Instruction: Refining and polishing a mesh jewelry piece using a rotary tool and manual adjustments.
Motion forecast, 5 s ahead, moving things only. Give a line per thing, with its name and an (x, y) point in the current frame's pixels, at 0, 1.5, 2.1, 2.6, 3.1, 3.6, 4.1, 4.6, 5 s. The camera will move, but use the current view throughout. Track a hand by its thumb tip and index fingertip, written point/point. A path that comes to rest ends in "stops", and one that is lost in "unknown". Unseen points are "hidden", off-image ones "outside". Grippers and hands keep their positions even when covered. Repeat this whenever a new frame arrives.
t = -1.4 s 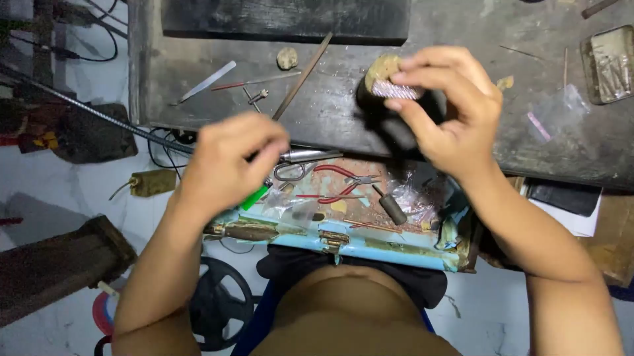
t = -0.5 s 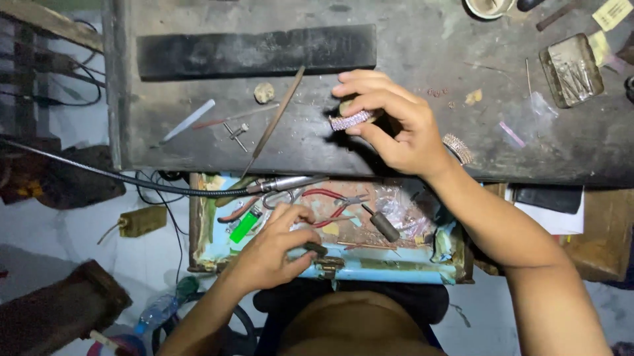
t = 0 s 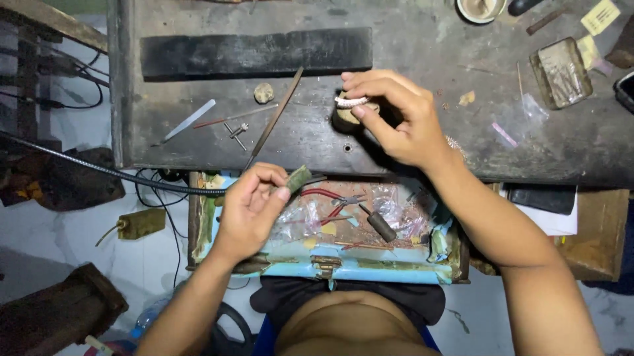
curved rose-gold mesh jewelry piece: (351, 102) (349, 103) (359, 108) (357, 107) (366, 112) (345, 112) (352, 113) stops
small brass-bristle hand brush: (294, 181) (309, 86) (332, 94) (330, 99) (317, 107) (310, 95) (323, 105) (354, 122) (363, 131)
left hand: (285, 189)/(280, 185) (282, 85)/(308, 92) (320, 103)/(351, 98) (303, 96)/(334, 104) (293, 106)/(322, 99) (285, 95)/(314, 85) (293, 103)/(322, 110) (337, 123)/(363, 128) (346, 134)/(374, 135)
right hand: (350, 105)/(348, 96) (344, 110)/(341, 94) (343, 112)/(344, 100) (342, 113)/(342, 97) (361, 121)/(370, 95) (335, 113)/(337, 103) (337, 120)/(355, 112) (336, 129)/(356, 118) (335, 129)/(356, 119)

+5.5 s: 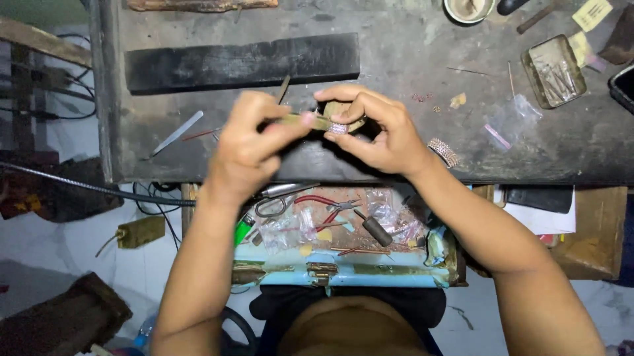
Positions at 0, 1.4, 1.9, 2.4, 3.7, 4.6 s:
small brass-bristle hand brush: (308, 121) (308, 126) (341, 137) (324, 127) (353, 138) (275, 105)
left hand: (277, 124)/(309, 122) (294, 134)/(322, 128) (333, 140)/(356, 140) (300, 161)/(331, 131) (343, 147)/(364, 145) (259, 107)/(283, 111)

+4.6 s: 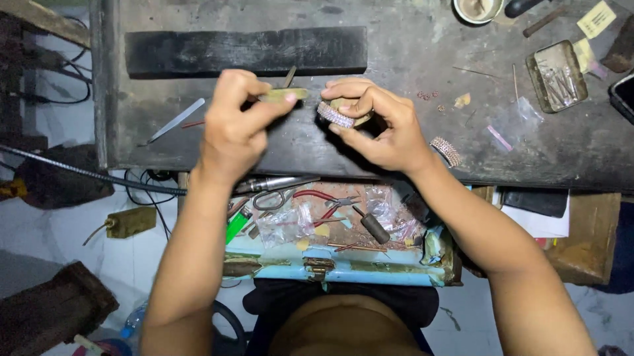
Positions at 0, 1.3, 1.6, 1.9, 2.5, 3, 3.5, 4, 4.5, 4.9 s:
curved rose-gold mesh jewelry piece: (336, 116) hidden (343, 117) (343, 118) (342, 119) (351, 122) (353, 121) (356, 120) (340, 121) (343, 119)
small brass-bristle hand brush: (282, 95) (344, 122) (288, 91) (348, 124) (298, 96) (337, 115) (353, 129) (334, 121) (295, 99) (299, 98)
left hand: (266, 97)/(290, 102) (319, 126)/(347, 132) (272, 89)/(280, 68) (323, 122)/(357, 119) (278, 93)/(294, 97) (316, 119)/(332, 117) (323, 129)/(355, 132) (313, 118)/(330, 123) (281, 98)/(304, 104) (263, 93)/(286, 73)
right hand: (330, 124)/(350, 120) (334, 127)/(350, 116) (342, 128)/(351, 113) (339, 136)/(354, 118) (333, 124)/(348, 117) (336, 121)/(354, 118) (331, 123)/(350, 117) (337, 127)/(351, 119) (332, 125)/(349, 118) (335, 129)/(350, 117)

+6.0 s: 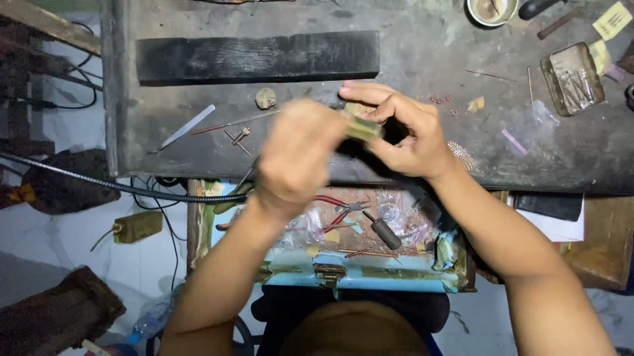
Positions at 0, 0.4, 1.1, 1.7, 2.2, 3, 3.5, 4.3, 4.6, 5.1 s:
curved rose-gold mesh jewelry piece: (369, 124) (373, 124) (371, 205) (372, 206) (370, 208) (374, 205) (375, 205) (375, 204) (372, 205) (370, 205)
small brass-bristle hand brush: (361, 128) (358, 130) (315, 168) (317, 179) (317, 185) (319, 185) (318, 183) (319, 179) stops
left hand: (331, 131)/(355, 119) (333, 124)/(354, 119) (343, 201)/(342, 176) (345, 215)/(347, 190) (342, 215)/(346, 194) (345, 220)/(346, 192) (345, 221)/(345, 186) (341, 213)/(345, 183) (336, 207)/(341, 180) (335, 203)/(340, 181)
right hand: (351, 128)/(369, 125) (348, 132)/(367, 126) (372, 213)/(377, 192) (372, 218)/(380, 196) (369, 219)/(376, 197) (369, 237)/(373, 193) (389, 252)/(378, 191) (386, 257)/(381, 190) (375, 242)/(379, 192) (371, 237)/(379, 194)

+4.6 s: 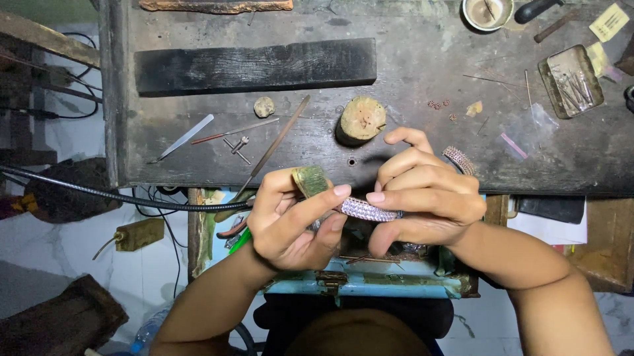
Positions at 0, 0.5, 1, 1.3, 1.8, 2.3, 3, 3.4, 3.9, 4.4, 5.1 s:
curved rose-gold mesh jewelry piece: (369, 211) (366, 211) (369, 208) (369, 206) (369, 203) (370, 195) (380, 195) (369, 196) (359, 192) (367, 194) (364, 202)
small brass-bristle hand brush: (311, 183) (311, 183) (311, 182) (317, 185) (317, 183) (318, 176) (314, 178) (313, 198) (317, 194) (330, 156) (343, 162)
left hand: (333, 214)/(337, 187) (332, 209)/(336, 188) (335, 216)/(337, 188) (339, 224)/(340, 192) (338, 221)/(339, 190) (335, 204)/(340, 182) (342, 199)/(338, 180) (354, 206)/(341, 197) (346, 201)/(345, 198) (351, 186)/(350, 178) (351, 191)/(351, 184)
right hand: (373, 248)/(375, 198) (369, 243)/(375, 200) (374, 252)/(373, 193) (389, 255)/(372, 191) (389, 254)/(372, 188) (370, 200)/(380, 186) (378, 200)/(391, 191) (368, 190)/(388, 174) (362, 186)/(380, 169) (365, 193)/(394, 175) (362, 193)/(382, 174)

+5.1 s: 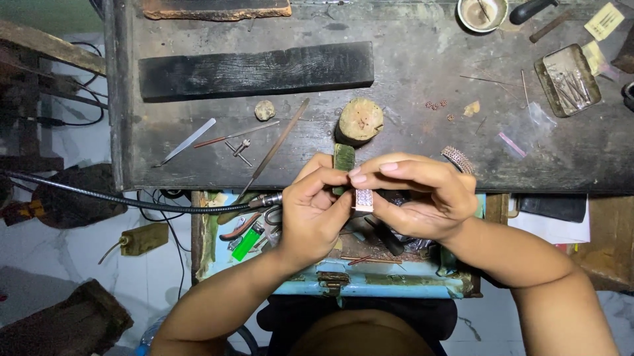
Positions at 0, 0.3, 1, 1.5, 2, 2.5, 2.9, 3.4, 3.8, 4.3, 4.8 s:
curved rose-gold mesh jewelry piece: (364, 199) (368, 197) (358, 181) (359, 184) (358, 188) (358, 189) (360, 189) (362, 189) (359, 187) (360, 191) (363, 193)
small brass-bristle hand brush: (343, 161) (309, 156) (310, 153) (312, 155) (305, 163) (304, 167) (306, 165) (306, 167) (307, 166) (313, 167) (327, 165)
left hand: (351, 189)/(351, 182) (353, 193)/(337, 165) (342, 181)/(338, 166) (345, 183)/(341, 168) (343, 188)/(333, 171) (346, 195)/(334, 176) (347, 196)/(335, 175) (350, 197)/(335, 175) (344, 190)/(336, 172) (342, 188)/(340, 173) (351, 186)/(351, 175)
right hand: (361, 190)/(380, 171) (368, 190)/(392, 170) (351, 205)/(365, 155) (357, 215)/(375, 146) (358, 225)/(365, 166) (376, 225)/(360, 162) (371, 230)/(361, 161) (391, 225)/(364, 173) (368, 221)/(362, 166) (358, 224)/(362, 170) (354, 227)/(365, 163)

